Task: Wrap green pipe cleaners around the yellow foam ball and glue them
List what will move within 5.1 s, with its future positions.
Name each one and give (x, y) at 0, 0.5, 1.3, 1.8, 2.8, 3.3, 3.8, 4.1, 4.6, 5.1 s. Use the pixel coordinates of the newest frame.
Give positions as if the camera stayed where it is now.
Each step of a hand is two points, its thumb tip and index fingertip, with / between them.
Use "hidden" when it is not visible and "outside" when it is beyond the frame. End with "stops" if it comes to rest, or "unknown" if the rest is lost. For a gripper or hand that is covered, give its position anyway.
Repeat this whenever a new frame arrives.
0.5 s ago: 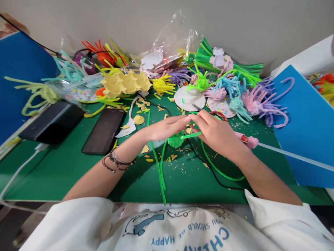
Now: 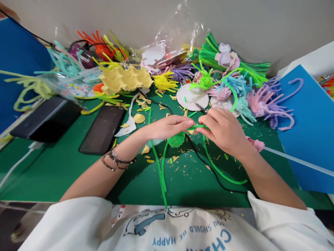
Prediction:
yellow foam ball wrapped in green pipe cleaners: (176, 138) (175, 139) (176, 139) (178, 141) (174, 143) (176, 147) (173, 149) (170, 156) (171, 155) (174, 159)
green pipe cleaner: (204, 127) (230, 120) (233, 123) (213, 127) (241, 121) (218, 131) (207, 140) (205, 142) (224, 135) (257, 129)
left hand: (198, 125)/(192, 134) (193, 131)/(187, 138) (199, 131)/(186, 139) (199, 128)/(192, 137) (198, 132)/(190, 143) (203, 135)/(193, 147) (212, 141)/(192, 151) (211, 142)/(188, 153) (207, 141)/(192, 155) (215, 142)/(192, 156)
right hand: (195, 129)/(199, 125) (199, 130)/(195, 131) (197, 131)/(196, 133) (200, 124)/(198, 125) (200, 134)/(201, 133) (205, 131)/(202, 135) (206, 139)/(211, 152) (206, 144)/(203, 143) (209, 136)/(205, 140) (210, 138)/(203, 136)

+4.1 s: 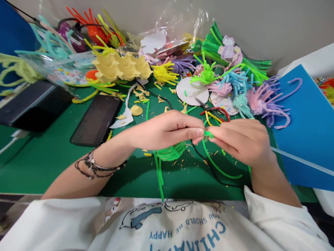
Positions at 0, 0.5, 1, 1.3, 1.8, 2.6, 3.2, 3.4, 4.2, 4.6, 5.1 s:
yellow foam ball wrapped in green pipe cleaners: (171, 149) (172, 148) (175, 151) (172, 148) (172, 150) (176, 131) (177, 139) (186, 136) (172, 156) (181, 147) (191, 136)
green pipe cleaner: (210, 135) (229, 128) (267, 121) (212, 131) (263, 126) (267, 121) (263, 123) (262, 117) (263, 119) (243, 113) (262, 109)
left hand: (215, 135)/(190, 146) (210, 134)/(194, 149) (220, 136)/(194, 149) (218, 132)/(193, 146) (201, 130)/(196, 144) (196, 119)/(198, 121) (196, 127)/(191, 131) (202, 122)/(189, 131) (205, 156)/(185, 152) (208, 126)/(187, 137) (202, 136)/(193, 135)
right hand: (208, 137)/(204, 137) (211, 130)/(207, 133) (212, 132)/(205, 130) (212, 126)/(214, 146) (206, 131)/(203, 132) (205, 128)/(205, 134) (199, 131)/(199, 131) (202, 128)/(203, 130) (202, 143)/(196, 147) (206, 134)/(206, 142) (202, 135)/(198, 136)

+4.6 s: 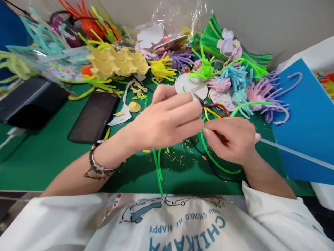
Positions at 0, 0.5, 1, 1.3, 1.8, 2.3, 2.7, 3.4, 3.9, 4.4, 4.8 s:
yellow foam ball wrapped in green pipe cleaners: (179, 141) (189, 131) (174, 140) (182, 135) (184, 131) (179, 150) (174, 151) (178, 145) (178, 144) (177, 142) (175, 140)
green pipe cleaner: (241, 106) (261, 101) (260, 108) (264, 109) (210, 122) (254, 118) (251, 124) (207, 129) (206, 126) (213, 127) (218, 127)
left hand: (206, 120)/(185, 132) (200, 130)/(191, 130) (197, 131)/(188, 128) (196, 125)/(182, 127) (199, 117)/(183, 123) (205, 137)/(186, 143) (207, 147)/(182, 147) (198, 127)/(180, 133) (194, 118)/(179, 135) (190, 112)/(182, 123) (192, 113)/(180, 126)
right hand: (204, 129)/(205, 136) (201, 130)/(196, 131) (197, 133)/(194, 133) (200, 131)/(198, 132) (203, 122)/(199, 126) (203, 133)/(196, 134) (198, 142)/(193, 143) (199, 132)/(196, 132) (204, 125)/(208, 143) (197, 120)/(195, 122) (224, 96)/(221, 97)

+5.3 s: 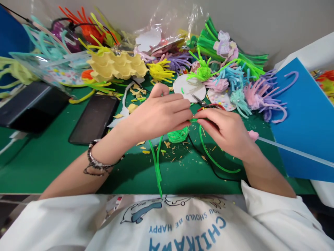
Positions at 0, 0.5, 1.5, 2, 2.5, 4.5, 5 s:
yellow foam ball wrapped in green pipe cleaners: (177, 133) (191, 122) (183, 106) (189, 109) (192, 109) (191, 128) (195, 124)
green pipe cleaner: (195, 121) (226, 100) (220, 145) (221, 129) (214, 141) (211, 125) (208, 120)
left hand: (192, 122)/(183, 121) (189, 145)/(202, 105) (193, 117)/(189, 93) (199, 128)/(195, 91) (203, 130)/(197, 91) (196, 117)/(202, 125) (203, 154)/(214, 98)
right hand: (196, 121)/(190, 120) (229, 99)/(218, 103) (201, 119)/(197, 113) (205, 114)/(211, 123) (203, 117)/(189, 106) (192, 151)/(185, 108) (183, 139)/(192, 103)

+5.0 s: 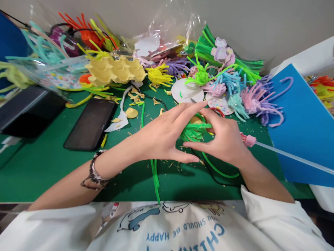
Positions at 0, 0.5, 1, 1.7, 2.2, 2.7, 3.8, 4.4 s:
yellow foam ball wrapped in green pipe cleaners: (193, 130) (190, 126) (187, 128) (185, 129) (182, 117) (175, 104) (182, 110) (180, 110)
green pipe cleaner: (206, 126) (209, 124) (210, 121) (224, 112) (215, 97) (196, 75) (222, 140) (221, 140)
pink hot glue gun: (248, 141) (248, 141) (248, 141) (248, 141) (240, 139) (271, 114) (261, 103) (266, 101)
left hand: (200, 161)/(211, 105) (194, 139)/(203, 94) (190, 147)/(200, 98) (186, 144)/(198, 112) (189, 130)/(190, 97) (182, 114)/(181, 82) (186, 118)/(189, 81) (184, 120)/(193, 82)
right hand: (181, 145)/(190, 108) (191, 139)/(191, 106) (210, 120)/(209, 120) (240, 155)/(237, 154) (230, 147)/(235, 140) (247, 124)/(253, 134) (230, 115)/(239, 101) (236, 114)/(240, 106)

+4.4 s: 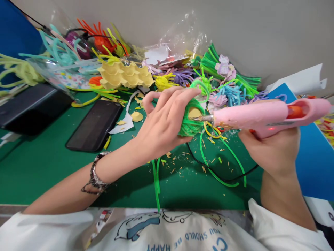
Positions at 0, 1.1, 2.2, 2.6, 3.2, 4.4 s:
yellow foam ball wrapped in green pipe cleaners: (191, 118) (190, 118) (198, 148) (192, 137) (187, 124) (189, 118)
green pipe cleaner: (230, 149) (232, 148) (238, 151) (234, 148) (210, 128) (224, 115)
pink hot glue gun: (269, 116) (269, 120) (259, 145) stops
left hand: (193, 127)/(208, 95) (191, 131)/(200, 93) (193, 161)/(227, 122) (187, 149)/(215, 108) (187, 136)/(204, 98) (203, 139)/(189, 75)
right hand: (241, 125)/(245, 119) (246, 129)/(248, 130) (244, 149)/(232, 135) (211, 126)/(206, 127) (209, 130)/(204, 132) (183, 135)/(195, 102)

